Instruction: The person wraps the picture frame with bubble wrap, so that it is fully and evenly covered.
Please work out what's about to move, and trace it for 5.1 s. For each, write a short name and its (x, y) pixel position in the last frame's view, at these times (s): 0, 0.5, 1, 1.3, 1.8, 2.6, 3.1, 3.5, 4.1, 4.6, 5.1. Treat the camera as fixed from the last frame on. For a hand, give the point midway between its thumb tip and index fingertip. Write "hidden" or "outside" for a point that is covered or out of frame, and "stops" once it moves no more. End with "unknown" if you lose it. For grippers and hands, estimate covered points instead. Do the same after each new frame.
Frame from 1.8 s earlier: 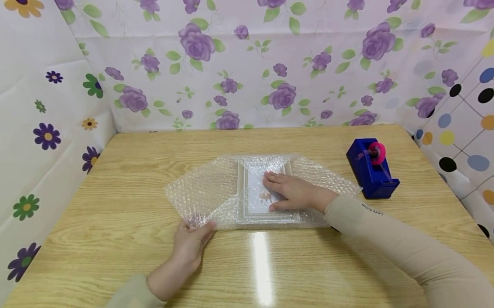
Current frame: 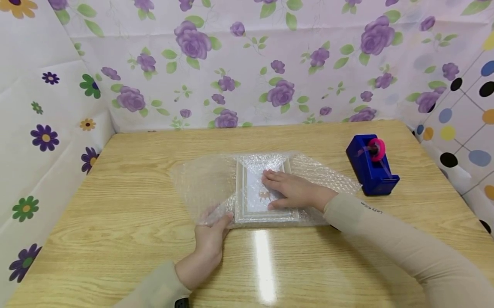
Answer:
clear bubble wrap sheet: (266, 190) (269, 189) (277, 190) stops
left hand: (224, 207) (228, 206) (237, 213) (241, 213) (244, 210) (235, 194) (231, 184) (232, 180) (240, 180) (245, 181) (251, 187)

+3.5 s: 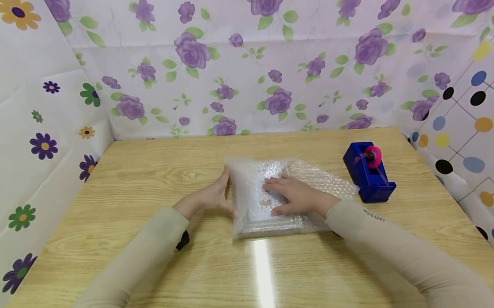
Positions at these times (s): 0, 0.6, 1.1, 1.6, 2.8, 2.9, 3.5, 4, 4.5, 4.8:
left hand: (231, 186) (239, 186) (244, 187) (250, 193) (256, 196) (256, 196) (257, 196) (257, 201) (260, 203) (260, 204)

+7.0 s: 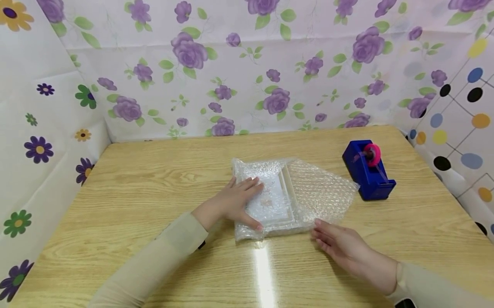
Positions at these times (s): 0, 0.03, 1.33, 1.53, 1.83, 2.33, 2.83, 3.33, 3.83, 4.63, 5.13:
clear bubble wrap sheet: (278, 198) (278, 198) (273, 197) (270, 197) (267, 197) stops
right hand: (310, 221) (309, 221) (300, 213) (299, 213) (295, 212) (291, 212) (289, 211) (291, 190) (292, 177) (283, 178) (279, 181)

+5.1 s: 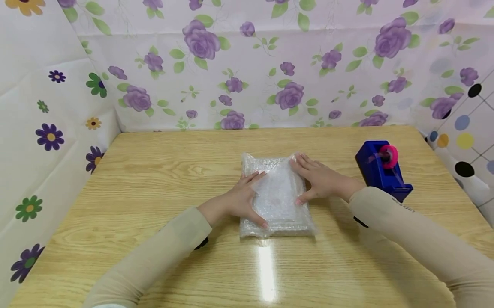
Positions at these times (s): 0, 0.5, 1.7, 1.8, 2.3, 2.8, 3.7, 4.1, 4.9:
left hand: (262, 201) (264, 194) (265, 201) (265, 202) (266, 209) (279, 217) (274, 221) stops
right hand: (289, 180) (284, 183) (280, 192) (280, 192) (280, 193) (279, 192) (278, 200) (278, 199) unknown

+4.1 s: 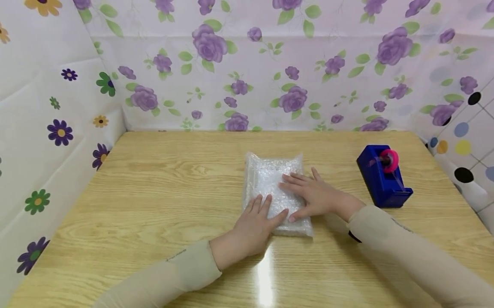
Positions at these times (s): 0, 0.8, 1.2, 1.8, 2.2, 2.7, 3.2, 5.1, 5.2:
white picture frame: (276, 196) (276, 196) (276, 196) (273, 188) stops
left hand: (275, 222) (275, 219) (275, 217) (271, 208) (270, 208) (277, 210) (278, 208) unknown

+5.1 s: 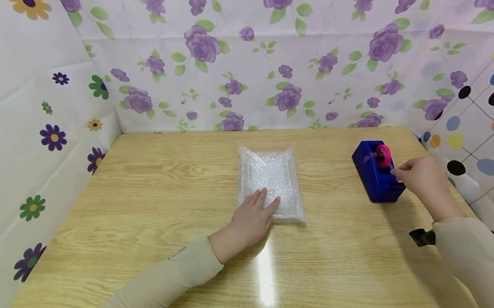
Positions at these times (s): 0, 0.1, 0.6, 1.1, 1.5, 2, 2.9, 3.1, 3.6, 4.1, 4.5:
strip of clear tape: (392, 169) (391, 169) (393, 171) (399, 181) (404, 191) (405, 199) (405, 199) stops
right hand: (387, 174) (387, 175) (387, 177) (393, 188) (399, 199) (400, 209) (391, 193) stops

